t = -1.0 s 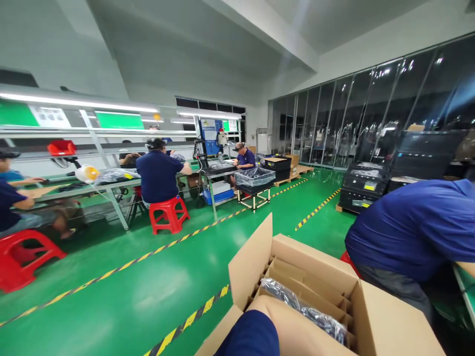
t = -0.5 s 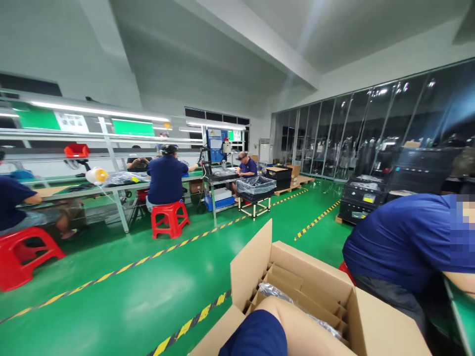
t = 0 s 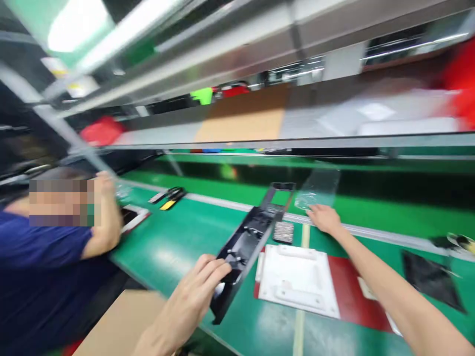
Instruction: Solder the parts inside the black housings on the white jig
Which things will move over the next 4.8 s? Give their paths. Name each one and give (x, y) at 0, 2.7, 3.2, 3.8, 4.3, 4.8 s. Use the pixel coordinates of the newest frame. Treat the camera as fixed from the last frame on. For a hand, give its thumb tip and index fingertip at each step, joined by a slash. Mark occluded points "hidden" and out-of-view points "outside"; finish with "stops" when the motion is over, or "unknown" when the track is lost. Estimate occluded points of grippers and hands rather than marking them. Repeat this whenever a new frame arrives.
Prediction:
long black plastic housing: (249, 240) hidden hidden (347, 194) stops
clear plastic bag: (318, 189) hidden hidden (332, 191) stops
long black plastic housing: hidden outside outside (238, 270) (293, 228) (323, 243)
clear plastic bag: hidden outside outside (232, 270) (205, 248) (198, 260)
left hand: (214, 277)/(235, 268) outside outside/(138, 334) (184, 275)/(135, 255) (132, 266)/(138, 267) (198, 248)/(190, 237)

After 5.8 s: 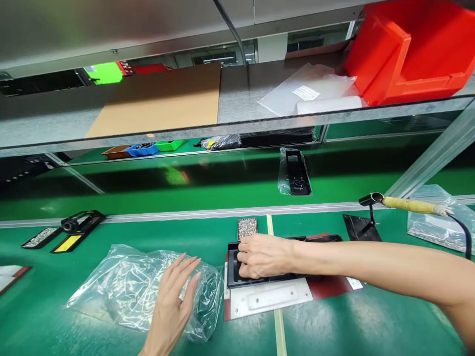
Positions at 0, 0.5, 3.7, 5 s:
long black plastic housing: (286, 260) (294, 267) (304, 259) (298, 260)
clear plastic bag: (148, 292) (154, 281) stops
yellow-handled soldering iron: (408, 205) (408, 205) (392, 206) (314, 238)
left hand: (197, 277)/(202, 262) (231, 275)/(237, 258) (275, 281)/(289, 271) (255, 284)/(270, 270)
right hand: (246, 264)/(252, 268) (244, 275)/(240, 272) (403, 196)/(397, 201) (308, 217)/(311, 245)

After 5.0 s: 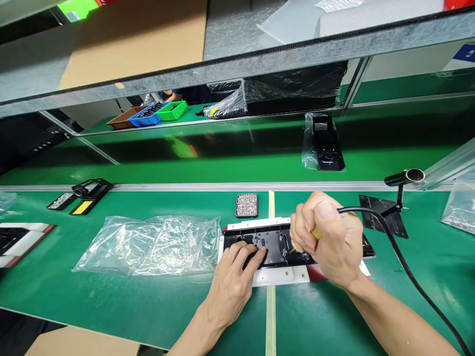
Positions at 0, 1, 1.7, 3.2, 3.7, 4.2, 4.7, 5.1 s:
yellow-handled soldering iron: (316, 231) (294, 231) (296, 232) (293, 237) (293, 236) (294, 235) (296, 233) (297, 232)
left hand: (248, 260)/(265, 249) (235, 258)/(252, 245) (237, 202)/(241, 204) (283, 237)/(279, 240) (275, 240)/(283, 233) (253, 223)/(270, 217) (239, 204)/(243, 206) (240, 205)/(242, 211)
right hand: (314, 197)/(313, 232) (287, 210)/(290, 237) (293, 214)/(293, 239) (294, 207)/(300, 233) (293, 208)/(298, 232) (294, 208)/(300, 233) (295, 212)/(299, 238) (294, 212)/(297, 238)

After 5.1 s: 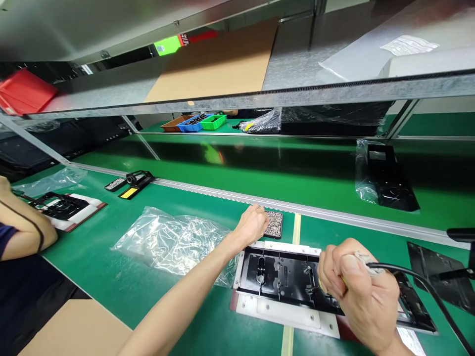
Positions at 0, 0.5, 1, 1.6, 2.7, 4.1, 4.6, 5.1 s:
long black plastic housing: (325, 287) (325, 287) (329, 286) (331, 287) (336, 288) stops
left hand: (263, 221)/(264, 229) (263, 229)/(265, 230) (273, 282)/(277, 284) (274, 287)/(286, 280) (263, 224)/(266, 226) (274, 242)/(277, 247) (278, 260)/(281, 267) (278, 260)/(284, 263)
right hand: (340, 250)/(339, 281) (333, 253)/(336, 279) (328, 248)/(334, 274) stops

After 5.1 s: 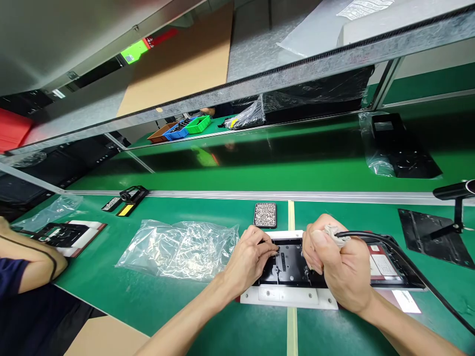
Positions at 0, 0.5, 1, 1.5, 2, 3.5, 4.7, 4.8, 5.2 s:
long black plastic housing: (325, 263) (326, 263) (324, 263) (325, 262) (319, 264) (297, 270) stops
yellow-handled soldering iron: (323, 245) (323, 245) (323, 246) (323, 246) (323, 246) (313, 257) stops
left hand: (274, 248)/(281, 250) (274, 251)/(284, 248) (274, 265)/(278, 251) (274, 266)/(277, 250) (263, 253)/(270, 242) (257, 253)/(263, 249) stops
right hand: (309, 230)/(319, 253) (309, 231)/(318, 253) (309, 232)/(317, 252) (309, 231)/(316, 252) (309, 229)/(315, 250) (315, 226)/(315, 249) stops

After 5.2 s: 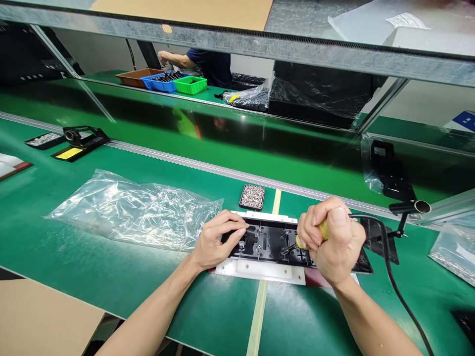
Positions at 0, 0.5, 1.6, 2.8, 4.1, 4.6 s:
long black plastic housing: (293, 244) (289, 245) hidden (282, 242) (292, 244) (293, 243)
right hand: (331, 203)/(319, 225) (328, 206)/(311, 222) (322, 211)/(312, 225) (321, 215)/(306, 231) (343, 199)/(321, 225) (342, 202)/(321, 232)

